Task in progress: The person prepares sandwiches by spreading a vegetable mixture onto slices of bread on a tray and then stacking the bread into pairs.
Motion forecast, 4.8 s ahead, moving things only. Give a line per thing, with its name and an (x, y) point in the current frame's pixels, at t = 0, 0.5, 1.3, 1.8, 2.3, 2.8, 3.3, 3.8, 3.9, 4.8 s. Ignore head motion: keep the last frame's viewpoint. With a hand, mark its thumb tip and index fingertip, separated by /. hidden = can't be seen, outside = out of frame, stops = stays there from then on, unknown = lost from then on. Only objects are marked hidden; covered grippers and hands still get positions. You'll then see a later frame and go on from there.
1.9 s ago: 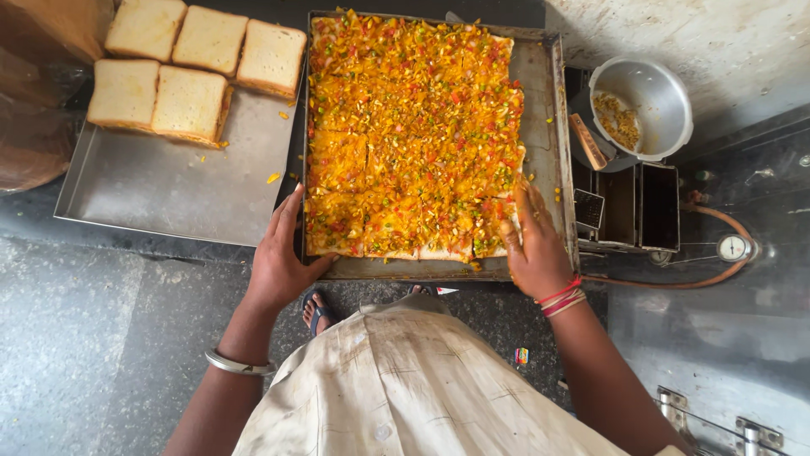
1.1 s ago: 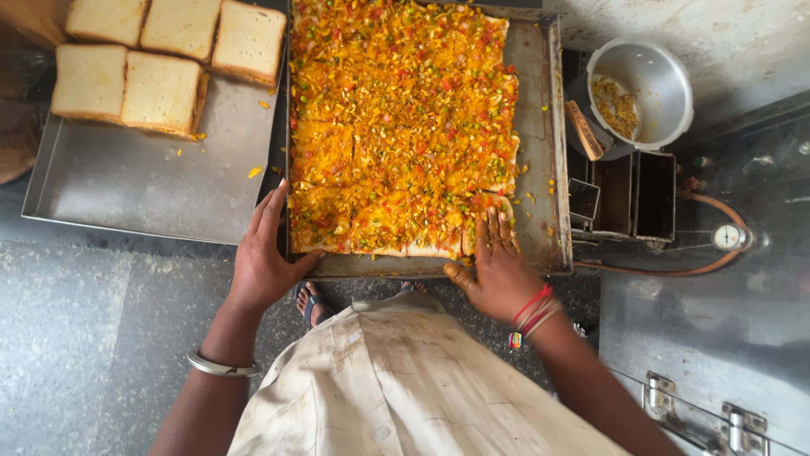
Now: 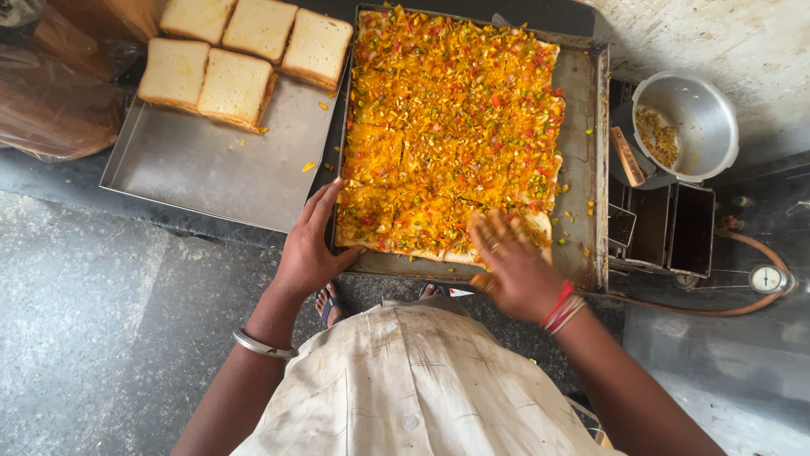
left hand: (362, 252)/(337, 178) (359, 254)/(335, 179) (357, 253)/(339, 184) (356, 252)/(345, 190) (356, 253)/(346, 193) (354, 252)/(344, 195) (350, 253)/(337, 190) (359, 255)/(341, 185) stops
right hand: (467, 278)/(469, 222) (497, 223)/(482, 198) (500, 222)/(494, 216) (486, 241)/(479, 234) (475, 233)/(468, 224) (464, 246)/(456, 237) (482, 217)/(466, 197) (395, 269)/(385, 217) (412, 278)/(387, 234) (451, 70)/(488, 40)

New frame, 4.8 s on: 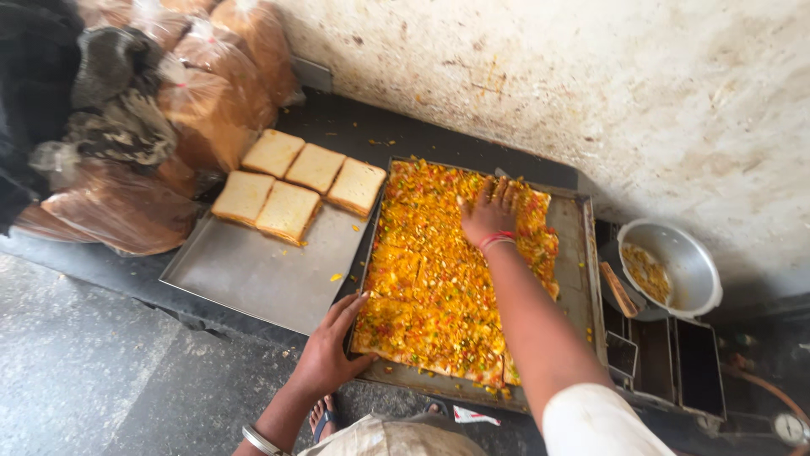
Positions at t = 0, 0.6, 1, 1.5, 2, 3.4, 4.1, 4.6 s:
topped bread slice with rounded brown end: (524, 360) (524, 360) (524, 360) (524, 360) (524, 360) (524, 360) (533, 353) (470, 334)
left hand: (373, 360)/(365, 292) (376, 351)/(362, 288) (375, 354)/(363, 291) (376, 354)/(364, 291) (370, 356)/(359, 297) (383, 365)/(368, 286) (352, 362)/(344, 289) (287, 332)/(309, 275)
right hand: (461, 198)/(491, 176) (468, 317)/(476, 269) (507, 290)/(516, 248) (526, 345)/(538, 301) (481, 353)/(481, 299) (565, 320)/(565, 299) (563, 355)/(560, 346) (452, 353)/(472, 324)

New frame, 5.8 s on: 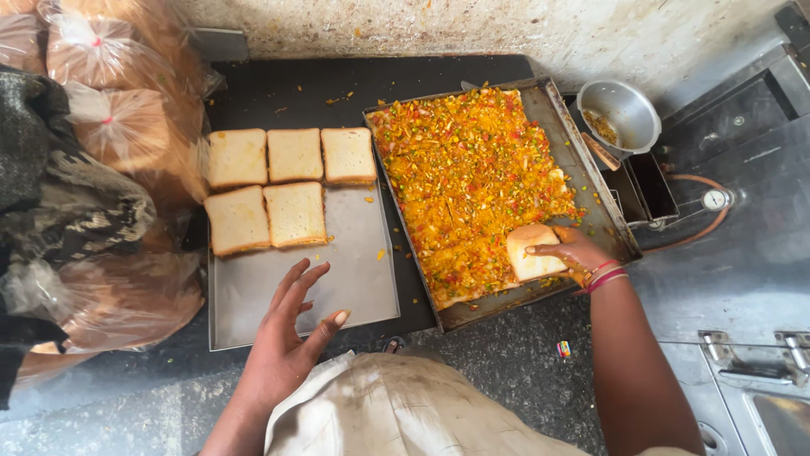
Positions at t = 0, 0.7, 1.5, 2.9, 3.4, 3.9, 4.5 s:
topped bread slice with rounded brown end: (534, 251) (407, 203) (334, 203) stops
square bread slice with vegetable topping: (533, 258) (408, 211) (335, 210) stops
square bread slice with vegetable topping: (487, 267) (487, 267) (487, 267) (455, 259) (453, 271) (455, 271) (400, 233)
square bread slice with vegetable topping: (448, 279) (448, 279) (448, 279) (448, 279) (448, 279) (447, 278) (383, 245)
left hand: (344, 316)/(326, 265) (253, 313)/(237, 257) (259, 319)/(268, 258) (332, 311)/(334, 265) (306, 312)/(311, 263) (303, 306)/(300, 259) (272, 313)/(260, 271)
right hand: (532, 251)/(528, 236) (422, 205)/(414, 188) (423, 225)/(428, 211) (455, 283)/(461, 253) (473, 263)/(485, 249) (453, 273)/(457, 258) (412, 232)/(394, 214)

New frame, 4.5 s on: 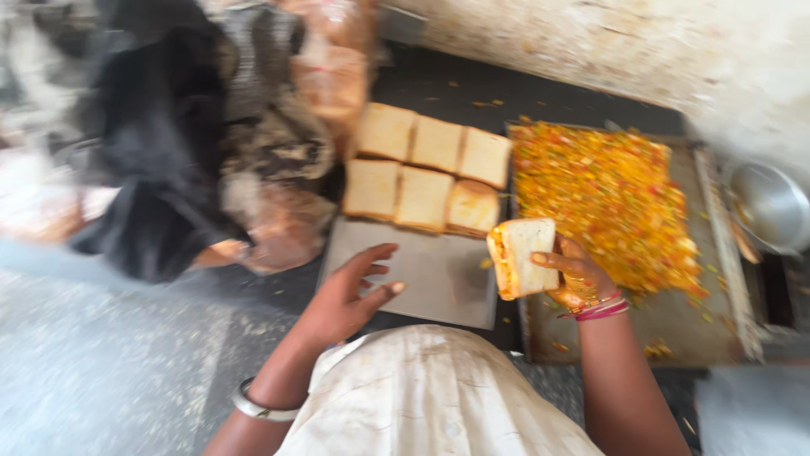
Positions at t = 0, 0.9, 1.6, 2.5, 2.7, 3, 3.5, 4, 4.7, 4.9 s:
square bread slice with vegetable topping: (528, 256) (369, 251) (350, 240) stops
square bread slice with vegetable topping: (519, 262) (361, 259) (346, 247) stops
square bread slice with vegetable topping: (667, 262) (667, 262) (667, 262) (657, 256) (664, 248) (631, 254) (620, 260) (624, 257) (658, 249) (606, 252)
square bread slice with vegetable topping: (621, 257) (621, 257) (621, 257) (621, 257) (621, 257) (621, 257) (618, 267) (621, 264) (648, 254) (598, 258)
left hand: (399, 289)/(393, 247) (343, 323)/(349, 306) (370, 310)/(375, 312) (503, 306)/(484, 273) (501, 301)/(496, 268) (461, 283)/(458, 255) (444, 267)/(446, 239) (426, 258)/(428, 229) (390, 259)/(391, 236) (368, 269)/(371, 246)
right hand: (538, 259)/(519, 234) (396, 280)/(400, 240) (418, 230)/(396, 190) (678, 252)/(666, 259) (691, 246)/(678, 247) (608, 269)/(616, 242) (635, 254)/(651, 246) (629, 252)/(631, 241) (660, 250)/(658, 230) (613, 250)/(609, 228)

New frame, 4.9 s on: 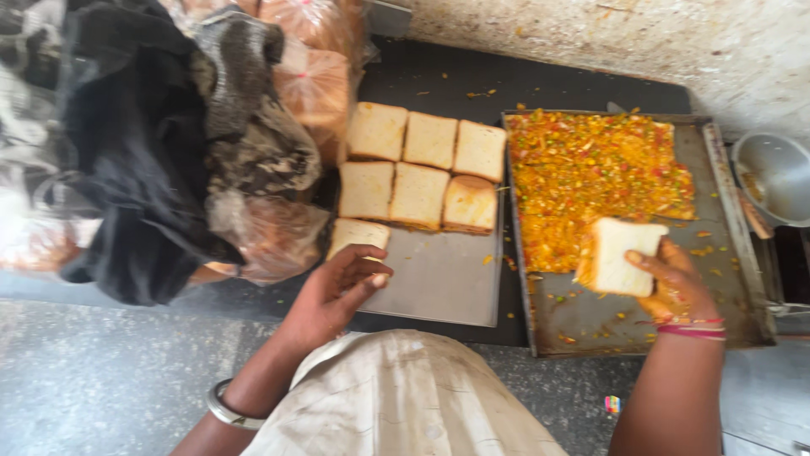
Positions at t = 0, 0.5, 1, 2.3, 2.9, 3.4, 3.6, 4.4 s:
square bread slice with vegetable topping: (628, 256) (406, 263) (427, 258) stops
square bread slice with vegetable topping: (619, 262) (404, 272) (428, 265) stops
square bread slice with vegetable topping: (582, 241) (582, 241) (582, 241) (553, 249) (556, 250) (564, 254) (566, 257) (613, 259)
left hand: (379, 281)/(382, 257) (353, 292)/(362, 277) (385, 287)/(395, 269) (430, 289)/(434, 275) (409, 278)/(417, 263) (402, 283)/(406, 269) (414, 288)/(418, 272) (457, 295)/(461, 281)
right hand: (635, 252)/(631, 228) (427, 268)/(438, 247) (472, 288)/(487, 254) (517, 271)/(541, 236) (564, 244)/(569, 248) (569, 255)/(606, 234) (546, 276)/(571, 248) (686, 272)/(680, 264)

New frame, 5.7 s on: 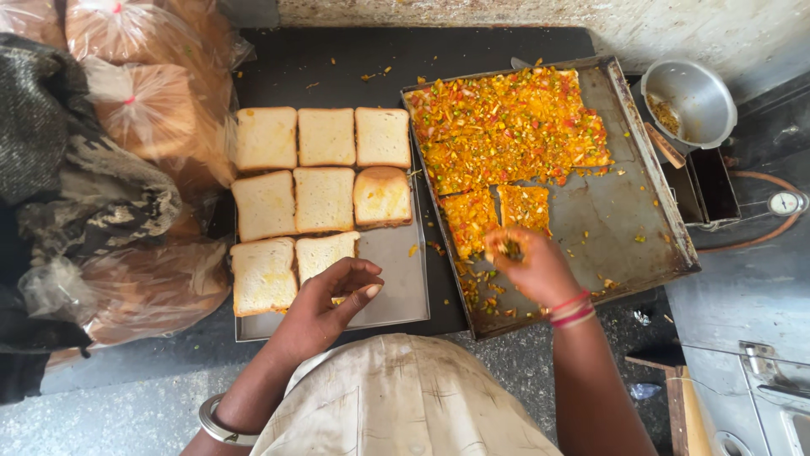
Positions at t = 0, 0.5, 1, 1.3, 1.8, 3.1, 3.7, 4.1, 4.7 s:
square bread slice with vegetable topping: (524, 212) (524, 210) (528, 205) (525, 201) (478, 213) (483, 207) (386, 253) stops
square bread slice with vegetable topping: (470, 222) (470, 222) (470, 222) (470, 222) (470, 222) (477, 215) (386, 261) stops
left hand: (374, 292)/(376, 275) (346, 295)/(349, 279) (335, 291)/(337, 273) (331, 294)/(335, 275) (325, 295)/(328, 279) (323, 284)/(331, 270) (281, 294)/(291, 280) (288, 291)/(295, 284) (334, 282)/(336, 273)
right hand: (488, 256)/(486, 248) (545, 219)/(553, 205) (545, 204)/(565, 189) (546, 207)/(544, 189) (476, 221)/(472, 206) (490, 203)/(486, 188) (391, 245)/(405, 219) (415, 257)/(432, 202) (605, 127)/(603, 145)

